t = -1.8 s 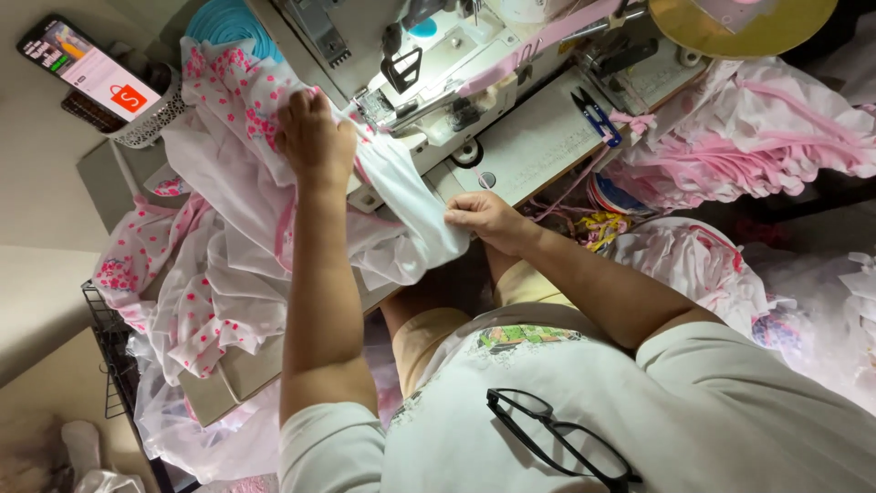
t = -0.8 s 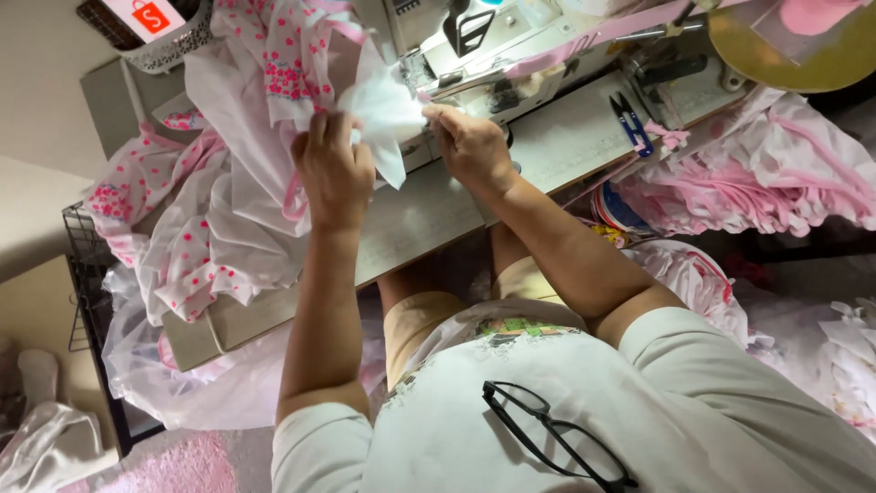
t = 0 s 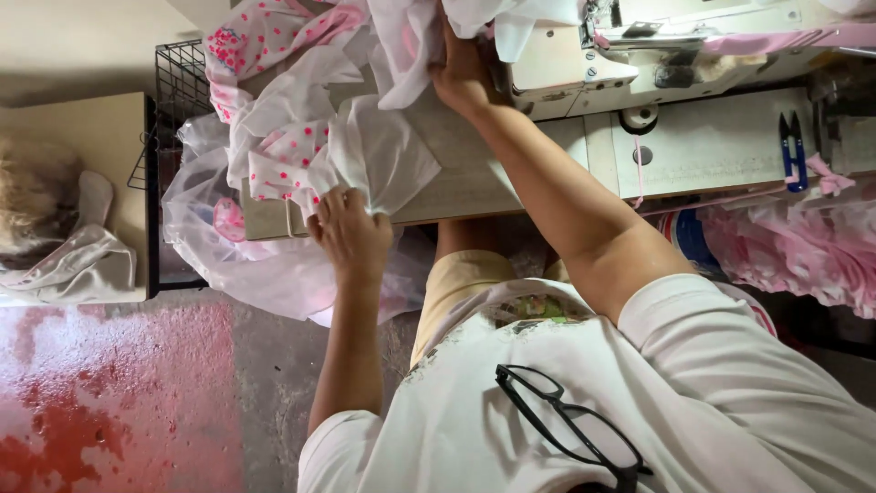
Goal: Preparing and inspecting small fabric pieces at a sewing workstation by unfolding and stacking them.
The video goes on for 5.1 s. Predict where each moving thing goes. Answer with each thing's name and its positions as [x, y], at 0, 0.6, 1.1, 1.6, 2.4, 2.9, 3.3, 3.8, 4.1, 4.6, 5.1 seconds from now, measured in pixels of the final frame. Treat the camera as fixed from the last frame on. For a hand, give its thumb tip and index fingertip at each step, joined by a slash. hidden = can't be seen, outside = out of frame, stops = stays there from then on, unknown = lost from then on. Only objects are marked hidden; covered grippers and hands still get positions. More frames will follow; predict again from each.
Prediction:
white floral garment with pink trim: [418, 41] outside stops
white floral garment with pink trim: [349, 157] [451, 197] [377, 143] [360, 140] [425, 134] [421, 131] [420, 129] [440, 138] [461, 115] [516, 56] [525, 74]
left hand: [375, 218]/[365, 198] [370, 160]/[379, 116] [312, 159]/[284, 129] [484, 141]/[489, 133] [562, 75]/[584, 58] [557, 80]/[582, 54] [565, 82]/[585, 55] [595, 87]/[596, 37] [539, 132]/[546, 101] [490, 13]/outside [525, 207]/[534, 209]
right hand: [434, 65]/outside [505, 178]/[459, 213] [483, 239]/[468, 219] [493, 191]/[497, 172] [591, 176]/[590, 178] [586, 179]/[592, 188] [591, 176]/[595, 183] [620, 173]/[617, 184] [601, 157]/[595, 166] [589, 155]/[588, 169] [581, 143]/[579, 138]

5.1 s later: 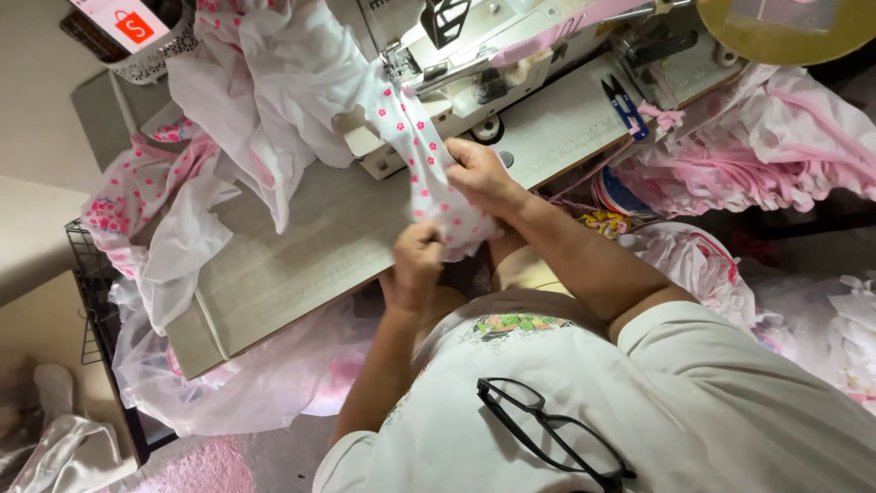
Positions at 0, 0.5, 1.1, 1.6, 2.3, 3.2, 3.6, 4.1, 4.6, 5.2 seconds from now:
white floral garment with pink trim: [390, 123] [410, 149] [375, 134] [345, 89] [310, 44] [363, 224] [323, 197] [377, 192] [404, 158] [375, 157]
left hand: [428, 242]/[435, 242] [422, 231]/[423, 210] [357, 161]/[350, 133] [402, 124]/[384, 96] [295, 74]/[301, 37] [408, 265]/[414, 248] [326, 268]/[320, 242] [389, 140]/[388, 103] [390, 125]/[391, 101] [429, 174]/[414, 132]
right hand: [448, 171]/[443, 168] [455, 133]/[454, 135] [450, 163]/[451, 176] [446, 156]/[435, 130] [422, 141]/[412, 108] [428, 219]/[443, 215] [381, 245]/[378, 224] [428, 204]/[429, 200] [476, 152]/[479, 156] [468, 173]/[471, 181]

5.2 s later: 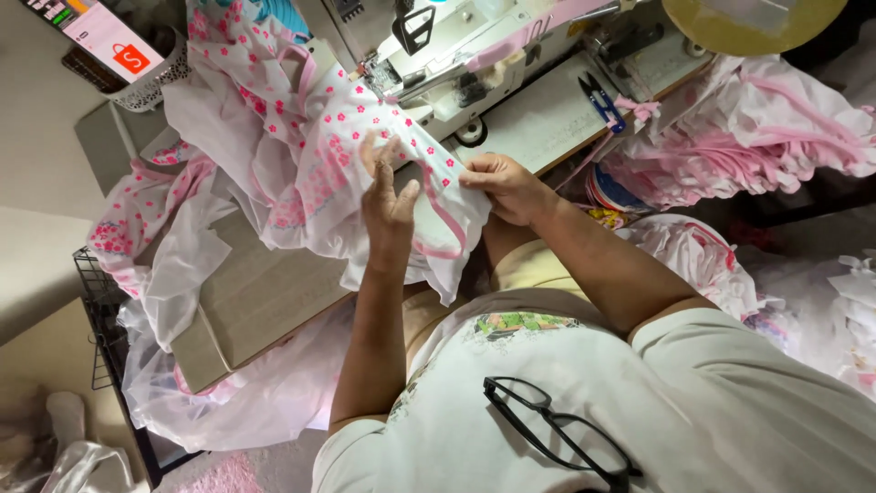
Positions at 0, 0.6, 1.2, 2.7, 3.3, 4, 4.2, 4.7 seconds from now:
white floral garment with pink trim: [363, 164] [377, 172] [365, 163] [380, 215] [363, 227] [347, 230] [337, 237] [358, 214]
left hand: [415, 178]/[398, 138] [328, 82]/[321, 52] [400, 239]/[404, 220] [415, 310]/[419, 292] [269, 220]/[256, 219] [341, 259]/[350, 265] [326, 269]/[330, 269] [243, 138]/[179, 125]
right hand: [454, 175]/[457, 182] [451, 189]/[448, 197] [449, 178]/[438, 159] [460, 164]/[454, 164] [403, 238]/[393, 234] [357, 245]/[371, 250] [353, 245]/[364, 252] [400, 235]/[413, 236]

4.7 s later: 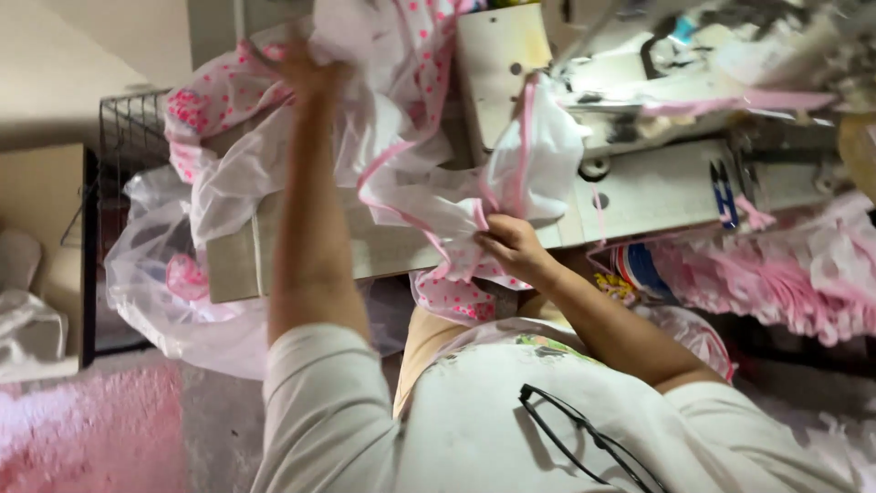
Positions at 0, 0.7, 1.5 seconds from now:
white floral garment with pink trim: [445, 199] [440, 235] [459, 137]
pile of white and pink floral fabric pieces: [233, 137] [215, 246] [324, 228]
left hand: [350, 73]/[294, 32] [179, 302]/[195, 299] [436, 312]/[460, 282]
right hand: [477, 236]/[487, 242] [487, 226]/[506, 236] [522, 257]/[521, 220]

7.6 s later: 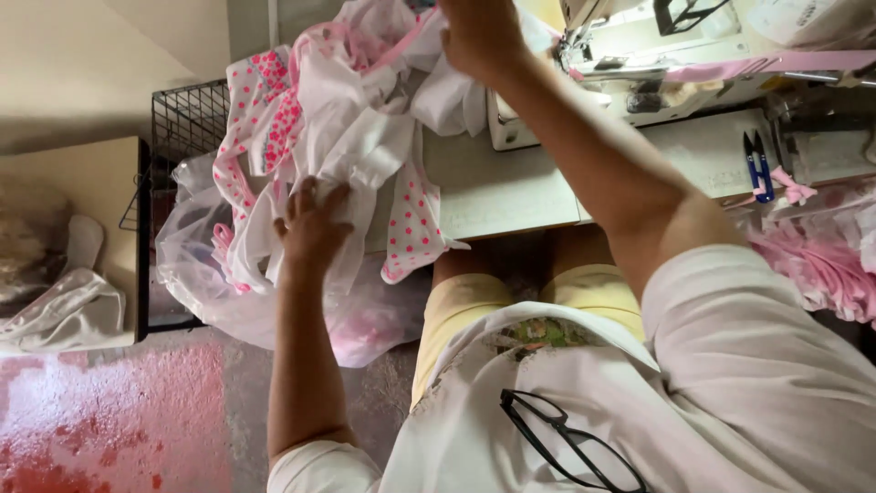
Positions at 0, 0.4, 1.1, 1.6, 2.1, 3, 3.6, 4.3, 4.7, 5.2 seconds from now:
pile of white and pink floral fabric pieces: [308, 157] [323, 165] [310, 158] [287, 157] [315, 159] stops
white fabric piece with pink flowers: [411, 219] [404, 216] [420, 202] [435, 156] [444, 209] [529, 193] [548, 169] [543, 79] [543, 96] [553, 102]
left hand: [335, 225]/[341, 180] [298, 85]/[304, 88] [204, 75]/[212, 38] [344, 140]/[351, 83] [404, 180]/[406, 165] [549, 113]/[556, 82] [570, 107]/[566, 70] [498, 61]/[500, 21] [534, 190]/[538, 183] [545, 222]/[549, 191]

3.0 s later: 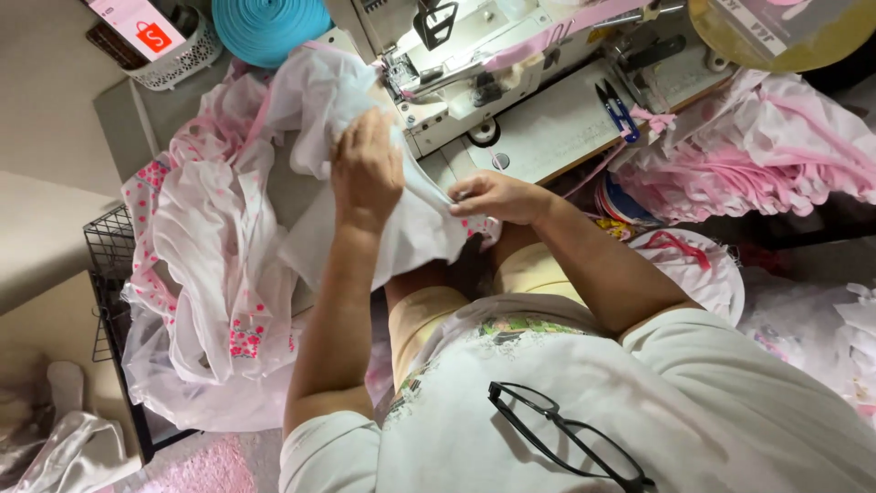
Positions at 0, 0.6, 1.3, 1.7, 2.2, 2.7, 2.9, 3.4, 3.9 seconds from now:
white fabric piece with pink flowers: [404, 219] [414, 191] [382, 114] [391, 128] [392, 134] [406, 147] [400, 139] [412, 143] [396, 156]
left hand: [395, 143]/[390, 115] [410, 132]/[390, 104] [339, 112]/[324, 80] [420, 211]/[418, 204] [435, 237]/[426, 209] [416, 235]/[428, 216] [436, 239]/[439, 230] [438, 245]/[448, 231] [372, 188]/[380, 173]
right hand: [449, 216]/[441, 209] [458, 177]/[452, 181] [427, 141]/[429, 146] [446, 203]/[451, 196] [437, 165]/[430, 163] [539, 123]/[521, 119] [431, 174]/[425, 165] [450, 152]/[451, 152] [451, 174]/[450, 185]

